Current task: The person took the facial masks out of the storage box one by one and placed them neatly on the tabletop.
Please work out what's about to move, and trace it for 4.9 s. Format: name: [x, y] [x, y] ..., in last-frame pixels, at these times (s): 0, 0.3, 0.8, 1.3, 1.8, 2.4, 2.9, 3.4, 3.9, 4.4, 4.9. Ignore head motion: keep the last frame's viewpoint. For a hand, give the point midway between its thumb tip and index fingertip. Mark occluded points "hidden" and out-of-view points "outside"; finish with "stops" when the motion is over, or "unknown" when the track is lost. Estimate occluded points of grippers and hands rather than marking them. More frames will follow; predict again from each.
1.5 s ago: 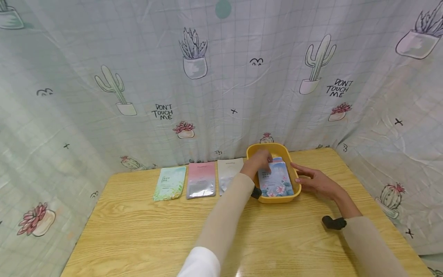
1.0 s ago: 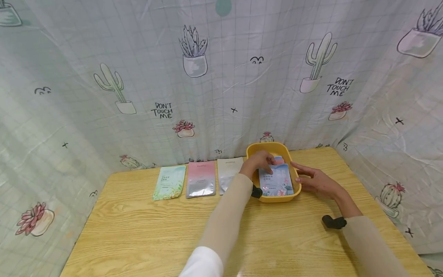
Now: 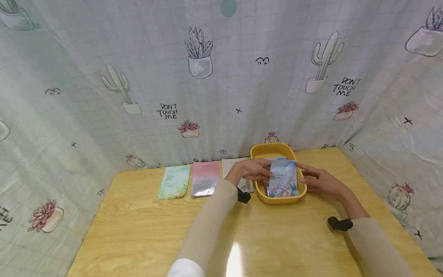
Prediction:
blue floral facial mask packet: [282, 178] [281, 178] [280, 176] [279, 170] [271, 162] [247, 174] [211, 185] [186, 195] [172, 210] [168, 222] [165, 225]
left hand: [278, 174] [270, 170] [274, 169] [272, 164] [257, 157] [234, 165] [199, 176] [174, 187] [162, 197] [159, 209] [156, 213]

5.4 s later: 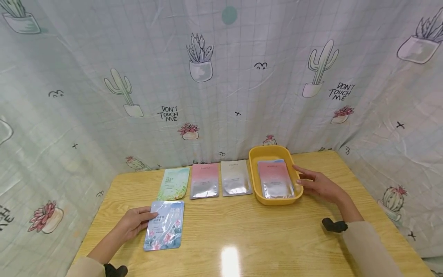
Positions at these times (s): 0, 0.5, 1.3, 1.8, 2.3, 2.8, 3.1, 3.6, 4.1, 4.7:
blue floral facial mask packet: [165, 225] [164, 227] [171, 234] stops
pink and silver facial mask packet: [276, 180] [276, 180] [276, 180] [276, 180] [276, 180] [283, 180] [283, 181] [283, 180] stops
left hand: [154, 212] [150, 212] [186, 183] [246, 161] [275, 160] [279, 168] [280, 169] [281, 164] [277, 162] [271, 167]

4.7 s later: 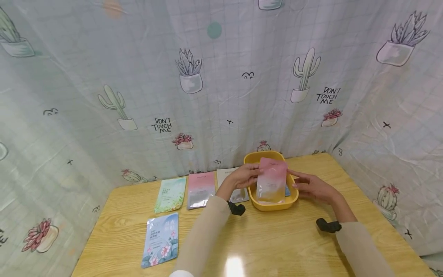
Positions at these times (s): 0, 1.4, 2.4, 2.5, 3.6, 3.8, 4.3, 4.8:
pink and silver facial mask packet: [271, 180] [243, 161] [195, 186] [195, 187] [196, 214] [198, 222] [201, 231] [201, 231]
left hand: [265, 172] [226, 153] [179, 174] [179, 175] [183, 202] [185, 208] [187, 217] [188, 218]

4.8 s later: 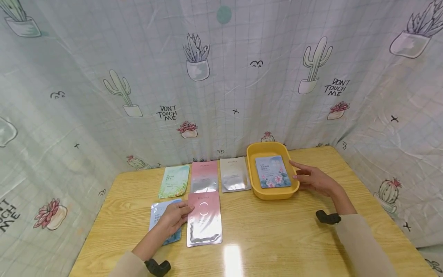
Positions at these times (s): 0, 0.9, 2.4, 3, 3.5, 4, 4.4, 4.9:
left hand: [192, 205] [194, 183] [269, 157] [271, 159] [270, 157] [271, 164] [271, 163] [266, 166]

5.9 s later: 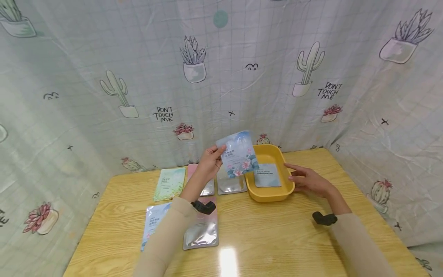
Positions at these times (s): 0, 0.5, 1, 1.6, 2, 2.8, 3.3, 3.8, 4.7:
blue floral facial mask packet: [238, 154] [225, 161] [221, 172] [222, 186] [229, 210] [238, 216] stops
left hand: [225, 146] [213, 152] [205, 166] [211, 174] [219, 195] [227, 200] [225, 200] stops

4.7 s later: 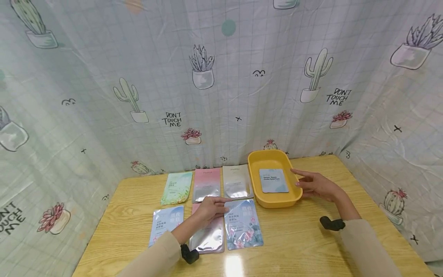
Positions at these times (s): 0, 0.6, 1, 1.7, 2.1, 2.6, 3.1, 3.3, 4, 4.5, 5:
left hand: [229, 205] [228, 204] [227, 194] [257, 169] [272, 161] [275, 168] [272, 173] [276, 177] [277, 181] [276, 173] [277, 166]

